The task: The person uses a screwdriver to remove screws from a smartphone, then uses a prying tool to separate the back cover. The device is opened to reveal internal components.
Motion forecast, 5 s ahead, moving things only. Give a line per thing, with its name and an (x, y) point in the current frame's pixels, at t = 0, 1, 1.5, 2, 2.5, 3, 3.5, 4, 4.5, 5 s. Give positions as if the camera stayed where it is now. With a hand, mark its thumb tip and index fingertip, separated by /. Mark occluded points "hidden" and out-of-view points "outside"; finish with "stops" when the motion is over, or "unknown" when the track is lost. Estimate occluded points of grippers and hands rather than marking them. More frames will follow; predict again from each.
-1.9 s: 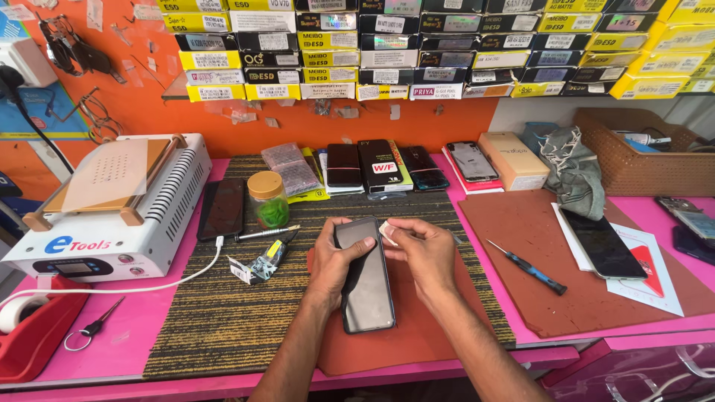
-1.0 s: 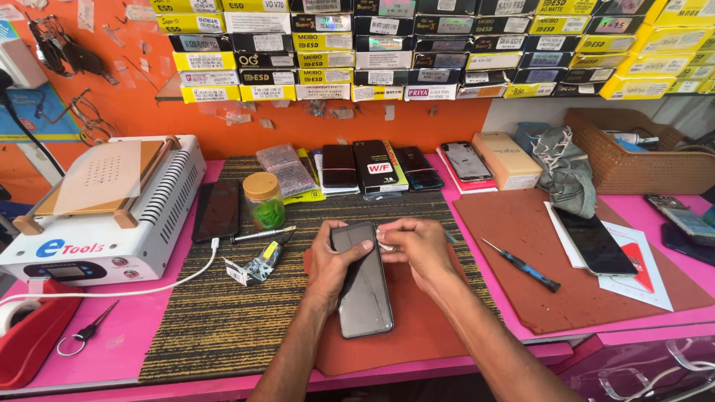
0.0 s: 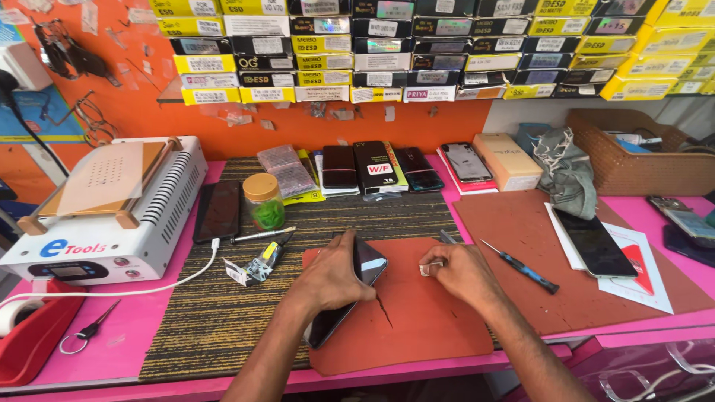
black smartphone with blue-grey frame: (346, 289) (357, 243) (347, 242) (349, 244) (347, 245) (344, 251) (348, 255) (351, 256) (362, 263) (367, 272)
small metal prying blade: (428, 268) (404, 244) (390, 230) (392, 237) (392, 240) (387, 261) (380, 253) (376, 255) (389, 267) (387, 228)
left hand: (370, 300)/(345, 227) (343, 208)/(344, 220) (344, 208)/(307, 225) (347, 212)/(305, 228) (346, 213)/(304, 227) (344, 221)/(303, 221) (351, 221)/(321, 217) (363, 224)/(322, 217) (377, 245)/(335, 215) (385, 257)/(349, 215)
right hand: (424, 269)/(424, 262) (378, 268)/(380, 253) (395, 234)/(392, 221) (402, 238)/(395, 227) (399, 242)/(394, 230) (393, 256)/(385, 248) (389, 253)/(384, 242) (381, 264)/(379, 250) (398, 262)/(390, 256) (391, 227)/(390, 218)

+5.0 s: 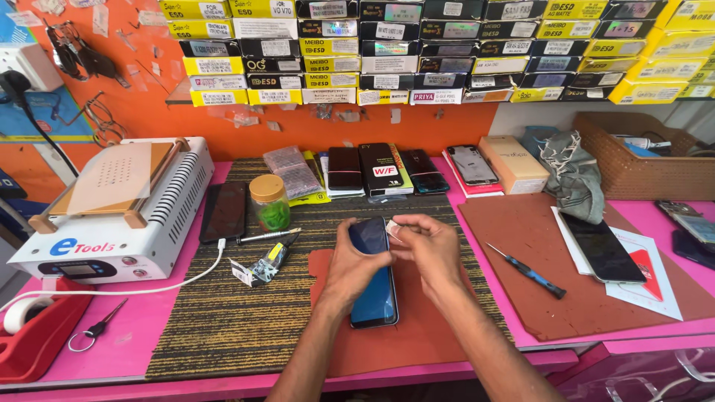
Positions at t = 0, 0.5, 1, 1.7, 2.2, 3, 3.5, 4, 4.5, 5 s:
black smartphone with blue-grey frame: (372, 274) (370, 272) (357, 268) (364, 260) (366, 261) (361, 261) (362, 280) (371, 271) stops
small metal prying blade: (392, 229) (393, 229) hidden hidden hidden hidden (447, 278) (416, 244) stops
left hand: (390, 258)/(353, 216) (393, 260)/(350, 214) (368, 245)/(334, 221) (364, 226)/(338, 229) (362, 229)/(350, 233) (363, 236)/(337, 229) (383, 287)/(359, 231) (386, 288)/(382, 234) stops
right hand: (396, 228)/(395, 219) (396, 226)/(393, 224) (430, 245)/(428, 239) (394, 290)/(386, 252) (408, 287)/(391, 249) (402, 292)/(387, 259) (449, 279)/(447, 271) (418, 243)/(415, 238) stops

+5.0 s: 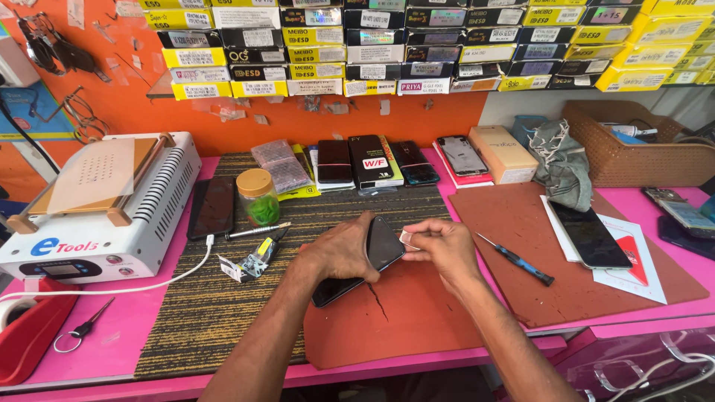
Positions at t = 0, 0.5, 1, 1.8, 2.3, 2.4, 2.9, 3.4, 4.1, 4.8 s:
black smartphone with blue-grey frame: (357, 261) (352, 272) (354, 270) (350, 270) (352, 268) (354, 271) (354, 274) (351, 272) (345, 258) (346, 246)
small metal prying blade: (406, 238) (402, 249) (404, 249) (403, 250) (400, 250) (405, 258) (403, 252) (397, 253) (407, 248) (400, 243)
left hand: (372, 283)/(369, 229) (368, 286)/(363, 222) (368, 285)/(362, 230) (364, 285)/(359, 232) (368, 288)/(362, 225) (368, 288)/(363, 230) (368, 289)/(368, 238) (367, 291)/(365, 240) (357, 283)/(361, 214) (355, 277)/(363, 211)
right hand: (409, 235)/(405, 230) (405, 243)/(403, 239) (406, 245)/(403, 242) (407, 245)/(402, 244) (404, 251)/(399, 248) (405, 249)/(401, 247) (405, 247)/(404, 247) (401, 252)/(399, 252) (413, 246)/(410, 241) (407, 242)/(405, 238)

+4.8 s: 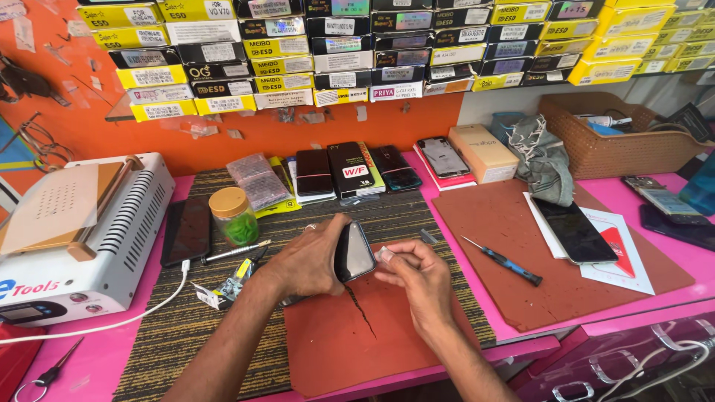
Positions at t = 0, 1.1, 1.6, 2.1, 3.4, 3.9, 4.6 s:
black smartphone with blue-grey frame: (327, 264) (321, 268) (324, 273) (326, 279) (325, 282) (320, 279) (320, 275)
small metal prying blade: (383, 256) (370, 265) (379, 268) (378, 271) (377, 274) (378, 275) (374, 268)
left hand: (338, 295)/(344, 225) (334, 295)/(337, 236) (346, 296)/(339, 233) (347, 299)/(343, 240) stops
right hand: (390, 254)/(388, 250) (374, 268)/(376, 264) (382, 265)/(380, 260) (382, 266)/(380, 264) (381, 269)/(378, 267) (379, 269)/(378, 268) (377, 263)/(376, 262)

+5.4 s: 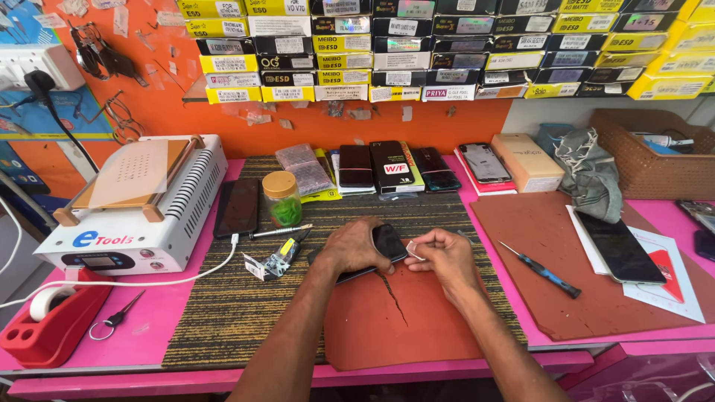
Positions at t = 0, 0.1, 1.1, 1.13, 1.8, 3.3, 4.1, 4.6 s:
black smartphone with blue-grey frame: (360, 254) (359, 254) (360, 241) (359, 241) (373, 250) (363, 247) (369, 272) (369, 269)
small metal prying blade: (412, 249) (412, 250) (418, 242) (419, 244) (426, 258) hidden (425, 248) (424, 253)
left hand: (387, 274)/(380, 227) (388, 274)/(379, 226) (392, 232)/(372, 214) (390, 226)/(372, 215) (390, 219)/(352, 217) (384, 240)/(352, 206) (377, 303)/(383, 225) (377, 297)/(380, 219)
right hand: (413, 244)/(413, 242) (414, 245)/(413, 244) (420, 241)/(420, 238) (419, 243)/(419, 240) (400, 278)/(387, 257) (405, 281)/(403, 255) (432, 251)/(427, 240) (430, 250)/(424, 243)

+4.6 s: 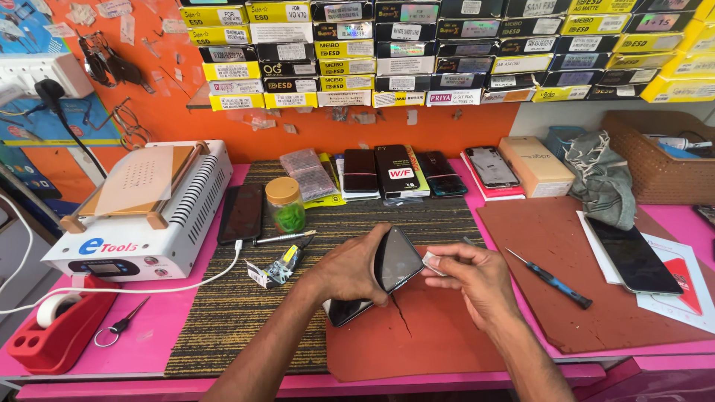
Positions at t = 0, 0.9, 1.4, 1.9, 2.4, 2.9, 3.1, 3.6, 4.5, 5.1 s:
small metal prying blade: (431, 261) (436, 258) (436, 260) (429, 262) (431, 276) (421, 276) (430, 282) (438, 279) (435, 282) (436, 285)
left hand: (382, 307)/(386, 226) (384, 311)/(392, 225) (384, 310)/(394, 226) (386, 304)/(392, 228) (412, 310)/(392, 257) (410, 300)/(388, 261) (405, 305)/(388, 261) (407, 306)/(391, 252) stops
right hand: (437, 258)/(431, 251) (440, 256)/(435, 245) (442, 259)/(435, 249) (433, 266)/(430, 255) (435, 274)/(431, 266) (427, 283)/(423, 273) (431, 280)/(426, 270) (445, 276)/(440, 269) (441, 279)/(438, 273) (440, 283)/(437, 276)

